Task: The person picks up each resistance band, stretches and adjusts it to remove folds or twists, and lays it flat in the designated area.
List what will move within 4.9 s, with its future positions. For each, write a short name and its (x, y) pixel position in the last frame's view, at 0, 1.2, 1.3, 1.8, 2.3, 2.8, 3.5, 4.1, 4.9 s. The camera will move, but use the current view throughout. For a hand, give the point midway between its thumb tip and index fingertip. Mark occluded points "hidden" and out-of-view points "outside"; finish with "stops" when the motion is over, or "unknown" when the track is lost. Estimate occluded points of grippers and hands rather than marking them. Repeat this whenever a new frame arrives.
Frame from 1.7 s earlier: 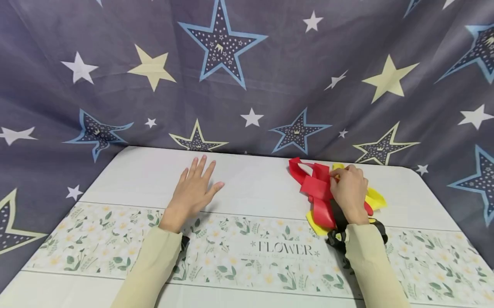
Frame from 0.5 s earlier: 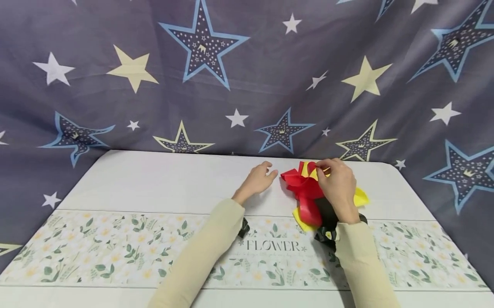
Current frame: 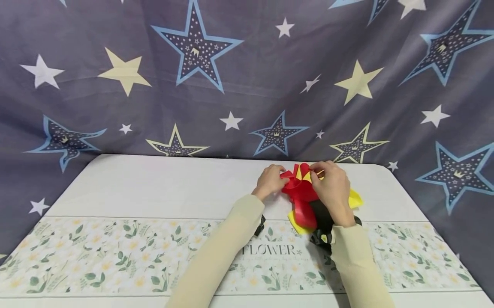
red resistance band: (299, 180) (296, 163) (297, 163) (306, 166) (317, 160) (301, 166) (274, 179) (265, 178) (262, 175)
red resistance band: hidden hidden hidden hidden hidden hidden (283, 206) (289, 191) (302, 198)
red resistance band: (304, 214) (304, 214) (304, 214) (304, 214) (304, 214) (304, 214) (315, 206) (320, 203) (319, 216)
left hand: (280, 175) (290, 137) (291, 137) (299, 126) (304, 121) (299, 130) (277, 147) (264, 150) (247, 140)
right hand: (307, 169) (287, 162) (287, 161) (310, 145) (324, 122) (307, 141) (284, 184) (263, 203) (319, 198)

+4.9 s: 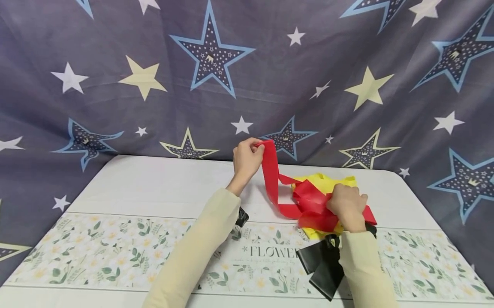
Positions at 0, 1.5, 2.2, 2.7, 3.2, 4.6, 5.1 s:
red resistance band: (271, 178) (272, 158) (268, 163) (258, 155) (250, 163) (255, 160) (249, 175)
red resistance band: (310, 201) (301, 213) (302, 211) (295, 194) (308, 198) stops
red resistance band: (328, 219) (339, 206) (339, 206) (320, 216) (329, 222) (332, 228) (332, 228)
left hand: (257, 143) (272, 106) (259, 114) (237, 115) (237, 119) (254, 111) (237, 113)
right hand: (328, 202) (271, 177) (276, 198) (304, 190) (321, 199) (243, 196) (250, 219)

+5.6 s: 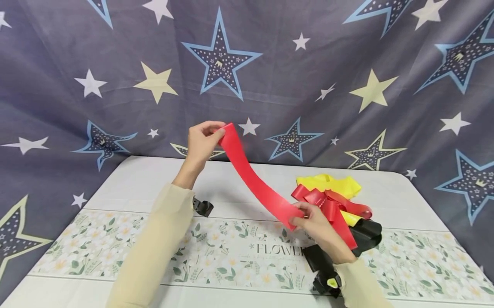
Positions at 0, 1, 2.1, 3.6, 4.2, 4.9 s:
red resistance band: (255, 184) (263, 184) (242, 196) (197, 217) stops
left hand: (220, 129) (204, 173) (189, 171) (202, 166) (197, 172) (196, 174)
right hand: (283, 213) (313, 183) (288, 203) (188, 267) (184, 270) (184, 275)

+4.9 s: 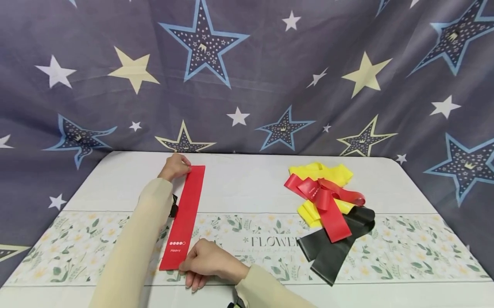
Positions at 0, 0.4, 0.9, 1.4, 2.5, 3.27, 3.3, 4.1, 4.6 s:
red resistance band: (185, 216) (184, 225) (183, 228) (183, 225) stops
red resistance band: (309, 189) (309, 189) (309, 189) (309, 189) (298, 183) (309, 192) (309, 192) (313, 195) (300, 192)
left hand: (185, 168) (185, 172) (185, 174) (187, 172) (230, 166) (289, 179) (290, 180) (298, 191) (285, 179)
right hand: (176, 274) (179, 282) (180, 287) (196, 268) (282, 193) (315, 193) (315, 193) (316, 196) (299, 196)

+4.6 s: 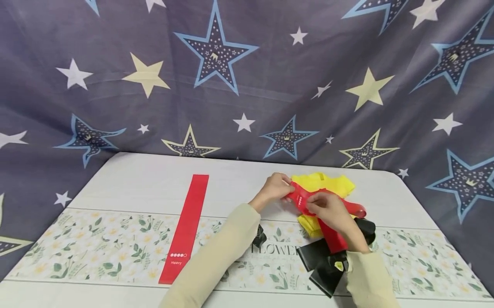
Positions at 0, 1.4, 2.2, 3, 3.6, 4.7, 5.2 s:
red resistance band: (303, 199) (279, 192) (265, 203) (245, 212) (223, 221) (208, 229) (204, 231)
left hand: (288, 186) (257, 191) (247, 228) (227, 252) (202, 275) (188, 289) (186, 286)
right hand: (302, 203) (294, 191) (275, 179) (251, 178) (232, 179) (220, 180) (228, 179)

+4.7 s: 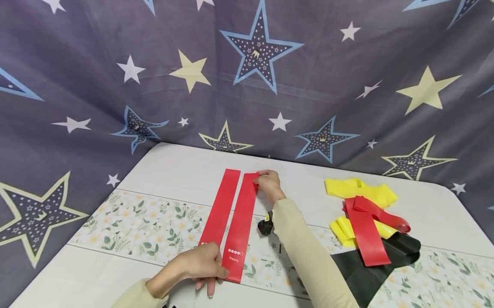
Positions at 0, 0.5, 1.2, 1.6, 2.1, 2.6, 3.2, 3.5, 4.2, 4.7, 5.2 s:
red resistance band: (242, 225) (240, 227) (243, 228) (251, 221) stops
red resistance band: (365, 225) (365, 225) (365, 225) (365, 225) (365, 225) (365, 225) (373, 227) (371, 227) (366, 223) (351, 222) (342, 244)
yellow resistance band: (345, 230) (345, 230) (345, 230) (345, 230) (345, 230) (345, 230) (345, 230) (349, 229) (351, 228) (369, 223) (356, 224)
left hand: (218, 279) (216, 276) (221, 270) (232, 251) (248, 239) (263, 235) (286, 236) (298, 236) (321, 237) (331, 238) (346, 223)
right hand: (251, 177) (259, 177) (284, 182) (300, 184) (323, 192) (355, 200) (383, 221) (383, 225) (371, 207) (370, 196) (344, 202)

